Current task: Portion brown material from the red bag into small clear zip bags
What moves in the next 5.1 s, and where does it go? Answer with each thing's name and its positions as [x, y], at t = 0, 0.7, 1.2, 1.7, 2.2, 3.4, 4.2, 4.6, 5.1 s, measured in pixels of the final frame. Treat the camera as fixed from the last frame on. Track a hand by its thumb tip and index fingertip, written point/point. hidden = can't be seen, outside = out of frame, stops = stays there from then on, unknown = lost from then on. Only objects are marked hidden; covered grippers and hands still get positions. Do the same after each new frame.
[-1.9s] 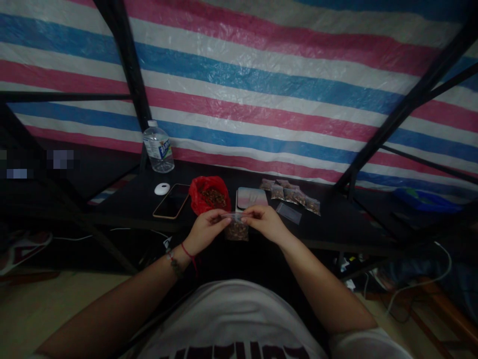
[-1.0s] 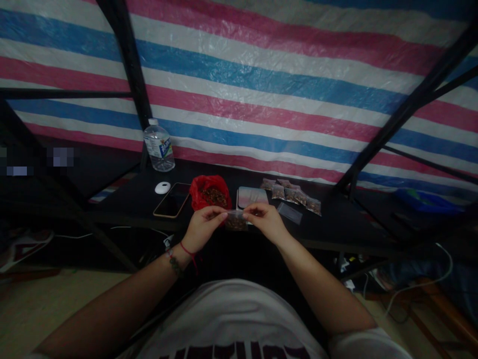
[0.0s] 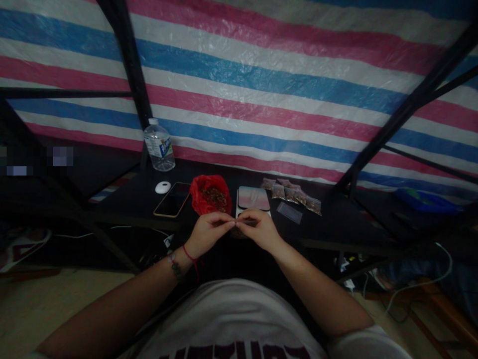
filled clear zip bag: [238, 230] [238, 230] [238, 222] [238, 209] [286, 188] stops
small clear zip bag: [290, 212] [290, 212] [290, 212] [290, 212] [290, 212] [261, 217] [247, 223] stops
left hand: [235, 224]/[235, 223] [234, 223]/[232, 225] [228, 216]/[227, 218] [225, 210]/[225, 200] [224, 211]/[222, 199] [252, 219]/[247, 226] [246, 220]/[242, 225] [240, 224]/[239, 228] [245, 223]/[242, 229]
right hand: [236, 224]/[236, 224] [237, 224]/[236, 225] [246, 214]/[247, 216] [244, 216]/[244, 212] [294, 185]/[297, 184] [257, 211]/[255, 207] [246, 221]/[245, 228] [249, 221]/[250, 225] [248, 222]/[243, 224]

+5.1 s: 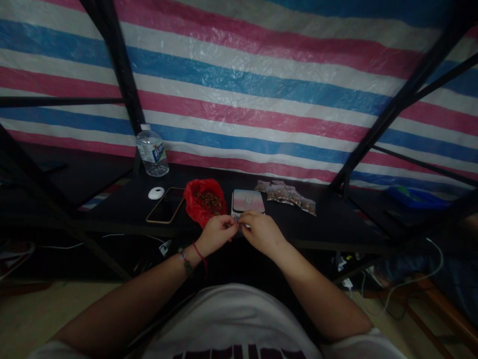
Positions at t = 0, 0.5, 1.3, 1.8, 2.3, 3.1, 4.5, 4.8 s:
small clear zip bag: [238, 226] [235, 229] [238, 209] [238, 208] [233, 232] [205, 193] [200, 185] [199, 192]
left hand: [239, 227]/[236, 233] [241, 242]/[242, 214] [228, 214]/[227, 199] [225, 211]/[222, 195] [236, 239]/[242, 223] [208, 199]/[206, 196] [205, 192]/[206, 188] [205, 199]/[204, 196]
right hand: [242, 225]/[237, 228] [236, 234]/[233, 231] [247, 216]/[238, 214] [246, 214]/[238, 215] [235, 234]/[233, 240] [229, 202]/[226, 193] [215, 200]/[214, 192] [216, 202]/[214, 194]

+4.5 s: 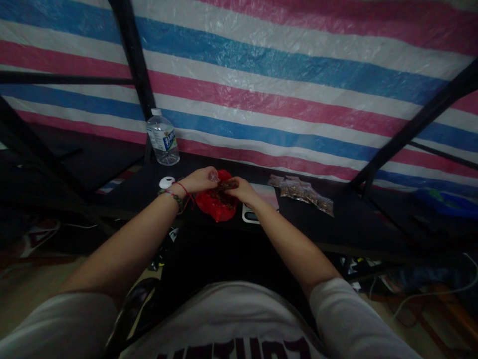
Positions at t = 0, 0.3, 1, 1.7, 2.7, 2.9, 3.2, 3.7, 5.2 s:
small clear zip bag: [213, 177] [211, 185] [223, 185] [230, 174] [235, 205] [245, 222] [253, 201] [256, 199] [246, 225]
clump of brown material: [228, 185] [228, 188] [249, 191] [249, 191] [261, 195] stops
left hand: [217, 185]/[218, 180] [217, 192]/[216, 188] [222, 193]/[224, 188] [240, 183]/[237, 173] [245, 214]/[239, 203] [248, 229]/[248, 214] [243, 214]/[240, 187] [241, 206]/[238, 187] [252, 239]/[256, 209]
right hand: [227, 193]/[226, 184] [228, 196]/[226, 186] [246, 197]/[248, 188] [243, 195]/[244, 187] [254, 206]/[249, 201] [246, 223]/[243, 230] [264, 212]/[258, 203] [269, 209]/[264, 205] [252, 227]/[244, 229]

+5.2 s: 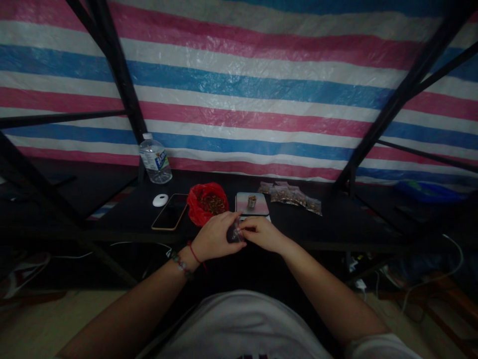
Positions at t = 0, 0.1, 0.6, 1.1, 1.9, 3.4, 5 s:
small clear zip bag: [236, 231] [236, 231] [235, 229] [229, 216] [231, 221] [207, 212] hidden
clump of brown material: [252, 202] [252, 202] [252, 202] [252, 202] [249, 212] hidden hidden
left hand: [243, 244]/[244, 216] [243, 244]/[242, 216] [242, 244]/[239, 220] [236, 225]/[231, 208] [239, 230]/[236, 216] [210, 219]/[208, 215] unknown
right hand: [241, 233]/[234, 235] [241, 233]/[234, 233] [240, 231]/[235, 235] [252, 202]/[254, 189] [242, 221]/[246, 204] [218, 196]/[216, 196] [216, 209]/[213, 202]

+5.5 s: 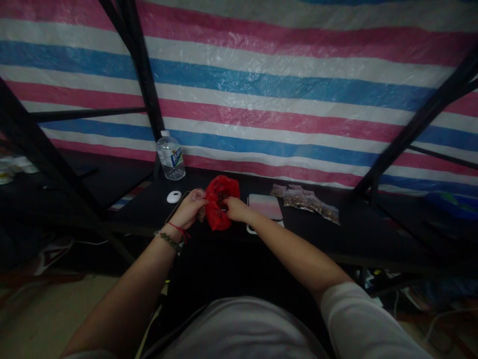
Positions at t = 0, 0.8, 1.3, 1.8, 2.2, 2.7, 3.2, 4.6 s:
small clear zip bag: [200, 196] [199, 195] [205, 199] [208, 209] [208, 210] [209, 205] hidden [222, 212]
clump of brown material: hidden hidden hidden hidden hidden [223, 206] [226, 200] [272, 205]
left hand: [209, 201]/[204, 199] [203, 199]/[200, 198] [209, 202]/[210, 200] [209, 217]/[207, 212] [210, 219]/[209, 215] [217, 210]/[213, 206] unknown
right hand: [223, 213]/[218, 211] [220, 214]/[218, 207] [227, 209]/[223, 203] [228, 208]/[224, 207] [224, 213]/[218, 216] [223, 216]/[217, 210] [223, 211]/[223, 201] [271, 206]/[279, 195]

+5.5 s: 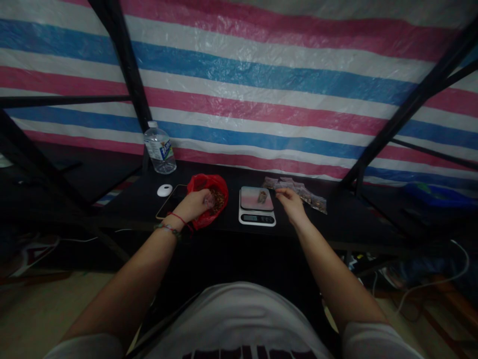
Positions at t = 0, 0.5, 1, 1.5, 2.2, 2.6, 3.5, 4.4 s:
small clear zip bag: [208, 198] [199, 195] [202, 209] [198, 204] [196, 201] [196, 201] [195, 203] [195, 205]
left hand: [212, 204]/[211, 204] [205, 200]/[206, 197] [203, 212]/[204, 216] [204, 209]/[203, 211] [203, 204]/[205, 204] [201, 206]/[203, 205] [200, 209]/[200, 209] [199, 210]/[199, 210]
right hand: [277, 194]/[276, 192] [228, 206]/[219, 204] [217, 212]/[212, 210] [209, 212]/[206, 210] [208, 210]/[203, 209] [210, 204]/[202, 200] [206, 206]/[201, 207] [206, 210]/[203, 210]

